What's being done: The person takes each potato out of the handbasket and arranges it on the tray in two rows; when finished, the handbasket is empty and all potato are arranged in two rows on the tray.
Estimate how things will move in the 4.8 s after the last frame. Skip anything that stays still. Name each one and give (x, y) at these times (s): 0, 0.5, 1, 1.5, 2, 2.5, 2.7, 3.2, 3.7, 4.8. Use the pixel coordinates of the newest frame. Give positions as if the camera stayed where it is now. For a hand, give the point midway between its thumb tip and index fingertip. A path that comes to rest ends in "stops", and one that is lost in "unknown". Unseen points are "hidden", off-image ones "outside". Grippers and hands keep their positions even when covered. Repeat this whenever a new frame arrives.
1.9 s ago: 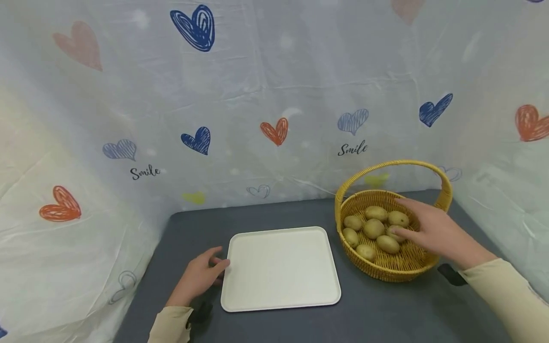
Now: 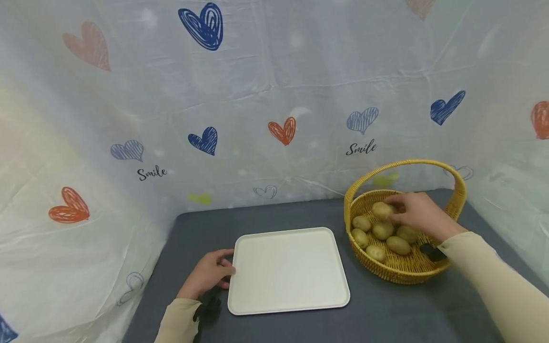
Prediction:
yellow-brown potato: (383, 211) (355, 236) (275, 242) (249, 248) stops
right hand: (384, 210) (355, 237) (276, 243) (248, 248) (245, 250) (244, 251) (245, 250) (270, 246) (353, 240) (380, 225)

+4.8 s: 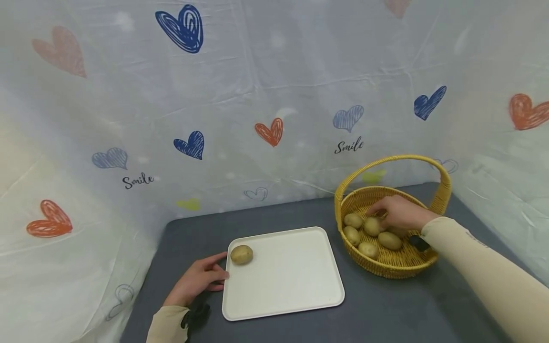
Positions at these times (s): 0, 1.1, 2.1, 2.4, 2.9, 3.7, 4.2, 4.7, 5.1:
yellow-brown potato: (372, 226) (358, 230) (271, 252) stops
right hand: (371, 222) (357, 229) (268, 250) (265, 250) (265, 250) (265, 249) (273, 248) (323, 249) (381, 221)

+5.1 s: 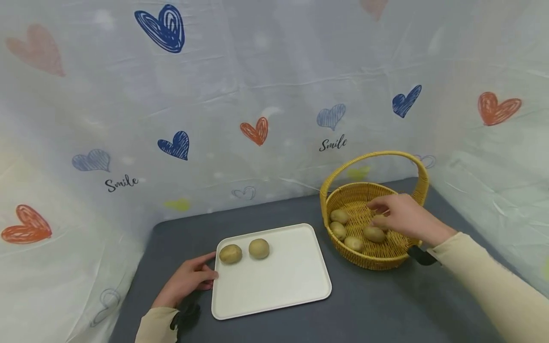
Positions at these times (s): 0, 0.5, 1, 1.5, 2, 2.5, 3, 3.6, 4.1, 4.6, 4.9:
yellow-brown potato: (379, 208) (379, 207) (378, 208) (377, 208) (373, 207) (349, 217) (294, 237) (279, 244) stops
right hand: (365, 216) (379, 202) (380, 209) (377, 210) (370, 210) (347, 218) (291, 239) (275, 244) stops

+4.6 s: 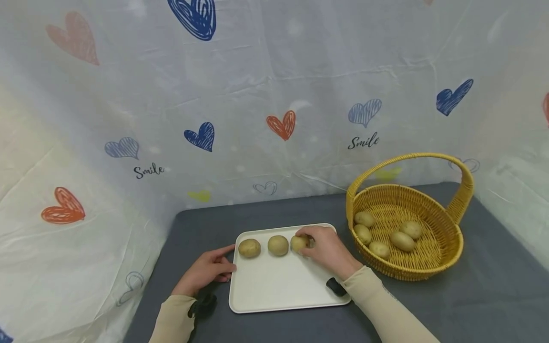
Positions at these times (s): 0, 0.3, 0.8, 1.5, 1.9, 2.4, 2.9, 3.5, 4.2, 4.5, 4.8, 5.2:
yellow-brown potato: (365, 219) (365, 219) (365, 219) (365, 219) (365, 219) (365, 219) (365, 219) (363, 218) (375, 217) (368, 230) (341, 239) (325, 238)
right hand: (296, 244) (297, 244) (296, 243) (297, 240) (332, 249) (374, 223) (364, 215) (361, 220) (371, 217) (366, 229) (339, 239) (324, 238)

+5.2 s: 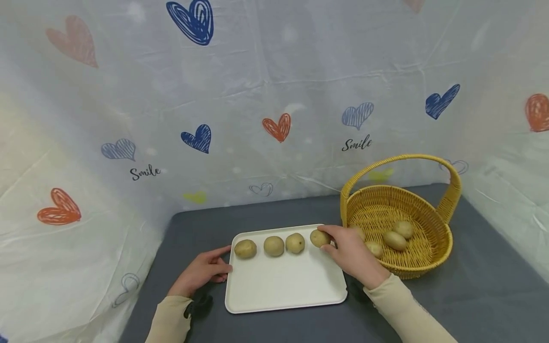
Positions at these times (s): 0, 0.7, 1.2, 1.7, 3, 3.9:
right hand: (319, 238) (316, 238) (317, 239) (317, 240) (377, 239) (356, 226)

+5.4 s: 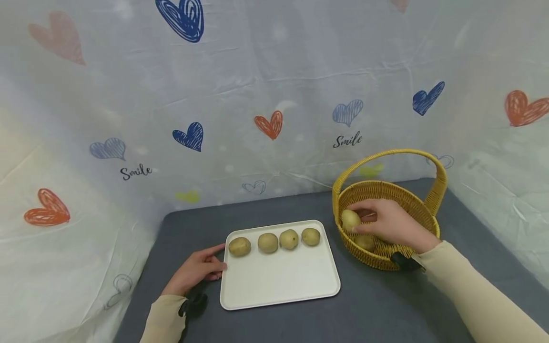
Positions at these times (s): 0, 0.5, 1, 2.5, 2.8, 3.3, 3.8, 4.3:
yellow-brown potato: (351, 221) (292, 252) (244, 270) (239, 274) stops
right hand: (347, 221) (287, 253) (238, 272) (241, 270) (284, 259) (359, 233) (361, 239) (360, 243)

